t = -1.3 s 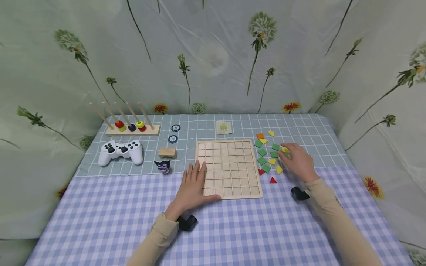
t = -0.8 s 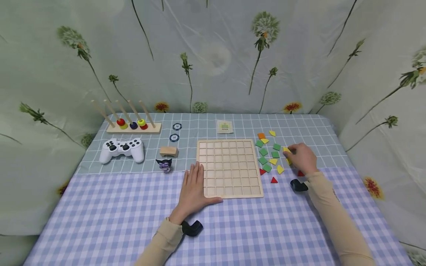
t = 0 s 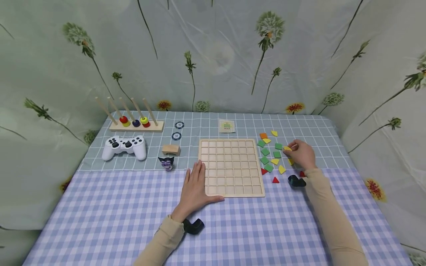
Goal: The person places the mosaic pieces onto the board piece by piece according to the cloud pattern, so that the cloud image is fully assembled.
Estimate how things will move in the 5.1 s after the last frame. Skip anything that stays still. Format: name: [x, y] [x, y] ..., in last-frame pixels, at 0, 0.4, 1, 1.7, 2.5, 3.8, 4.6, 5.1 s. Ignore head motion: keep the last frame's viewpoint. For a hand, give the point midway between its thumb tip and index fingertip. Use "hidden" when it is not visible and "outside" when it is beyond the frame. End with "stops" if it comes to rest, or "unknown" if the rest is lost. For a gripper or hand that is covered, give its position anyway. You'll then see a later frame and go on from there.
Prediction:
yellow rounded mosaic piece: [288, 149] [266, 143] [222, 149] stops
orange square mosaic piece: [264, 135] [264, 135] [264, 135] [264, 135] [262, 135] [232, 147] [228, 150] [228, 149]
right hand: [287, 150] [261, 143] [222, 147] [219, 149] [261, 134] [231, 147] [227, 149] [254, 137]

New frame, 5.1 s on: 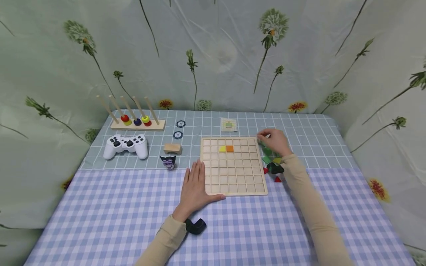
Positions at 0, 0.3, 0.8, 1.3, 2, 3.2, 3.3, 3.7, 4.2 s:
yellow rounded mosaic piece: [269, 139] [269, 139] [270, 140] [263, 138] [238, 147] stops
right hand: [256, 136] [269, 135] [269, 142] [262, 140] [237, 148] [268, 152] [272, 155] [277, 161] [275, 161]

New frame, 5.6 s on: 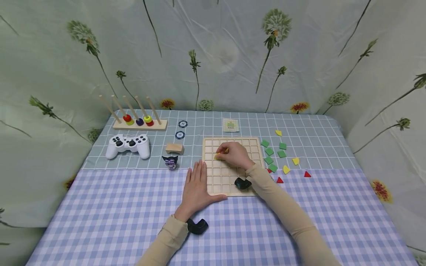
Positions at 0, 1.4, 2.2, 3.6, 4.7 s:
green square mosaic piece: [265, 143] hidden [265, 142] [226, 156] [224, 156]
right hand: [214, 156] [256, 142] [264, 143] [225, 155] [257, 148]

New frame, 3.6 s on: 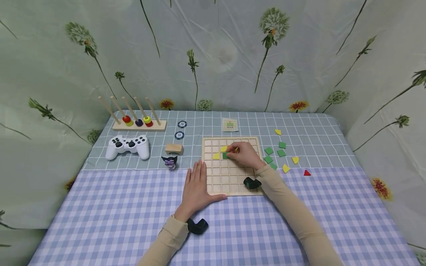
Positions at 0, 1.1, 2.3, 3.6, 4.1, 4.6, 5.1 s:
green square mosaic piece: [269, 151] hidden [256, 148] [230, 155] stops
right hand: [225, 155] [257, 148] [255, 150] [233, 155] [273, 143] [283, 146] [274, 145]

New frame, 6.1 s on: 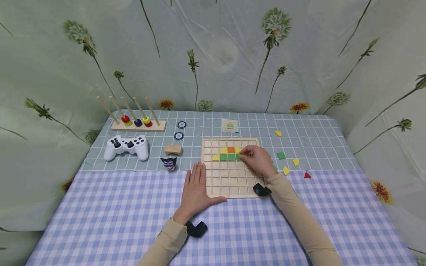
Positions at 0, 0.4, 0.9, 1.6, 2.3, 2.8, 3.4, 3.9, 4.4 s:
yellow rounded mosaic piece: [286, 171] [286, 171] [286, 171] [289, 173] [284, 166] [254, 157] [247, 157] stops
right hand: [238, 156] [240, 157] [273, 156] [287, 176] [279, 167] [252, 157] [244, 155] [247, 155] [276, 135]

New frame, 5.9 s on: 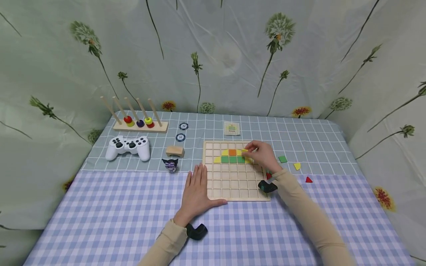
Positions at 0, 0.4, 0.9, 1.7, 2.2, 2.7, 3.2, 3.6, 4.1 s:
yellow rounded mosaic piece: [245, 151] [222, 164] [217, 167] stops
green square mosaic piece: [270, 165] [270, 165] [270, 165] [270, 165] [270, 165] [270, 164] [272, 160] [243, 162] [225, 166]
right hand: [243, 153] [221, 164] [216, 167] [222, 167] [264, 159] [268, 164] [268, 161] [240, 165] [223, 166]

